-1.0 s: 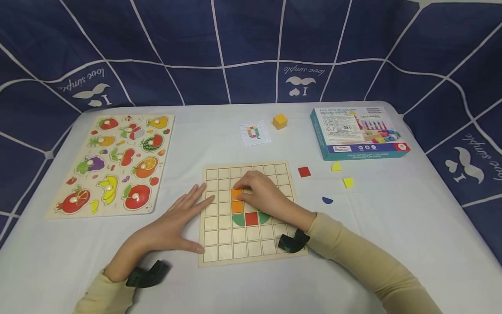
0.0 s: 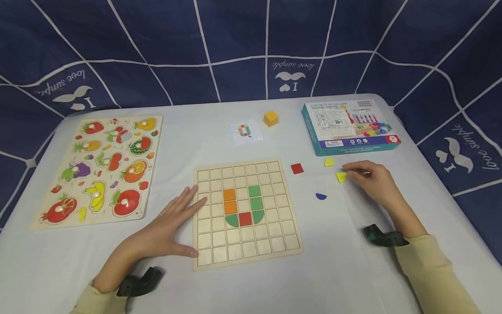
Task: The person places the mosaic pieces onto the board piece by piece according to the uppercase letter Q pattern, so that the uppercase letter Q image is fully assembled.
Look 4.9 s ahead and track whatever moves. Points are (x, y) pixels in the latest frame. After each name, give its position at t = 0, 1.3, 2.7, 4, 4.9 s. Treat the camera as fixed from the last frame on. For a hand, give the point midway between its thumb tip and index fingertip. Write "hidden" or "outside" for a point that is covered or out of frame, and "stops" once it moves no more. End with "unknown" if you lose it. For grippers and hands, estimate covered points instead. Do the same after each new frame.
yellow quarter-circle tile: (341, 177) (340, 173) (252, 178) stops
right hand: (346, 170) (338, 172) (246, 174) (299, 169) (326, 169)

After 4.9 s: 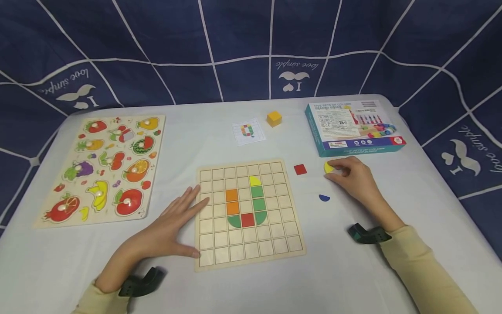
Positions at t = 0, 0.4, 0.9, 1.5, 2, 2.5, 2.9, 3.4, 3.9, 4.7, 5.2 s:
yellow quarter-circle tile: (329, 167) (328, 169) (328, 168) (283, 165) (232, 179) (230, 183) stops
right hand: (329, 170) (328, 173) (333, 169) (285, 161) (231, 174) (228, 179) (228, 181) (244, 172) (295, 169) (300, 172) (304, 170)

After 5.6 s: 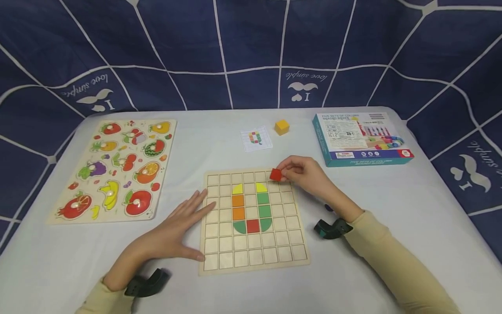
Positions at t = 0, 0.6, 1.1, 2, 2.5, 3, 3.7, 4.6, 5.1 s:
red square tile: (276, 174) (250, 183) (249, 188) stops
blue semicircle tile: (329, 208) (329, 208) (329, 208) (329, 208) (330, 206) (330, 205) (272, 231) (268, 240) (266, 237)
right hand: (279, 173) (250, 180) (250, 184) (329, 204) (327, 212) (326, 208) (274, 234) (266, 244) (266, 242)

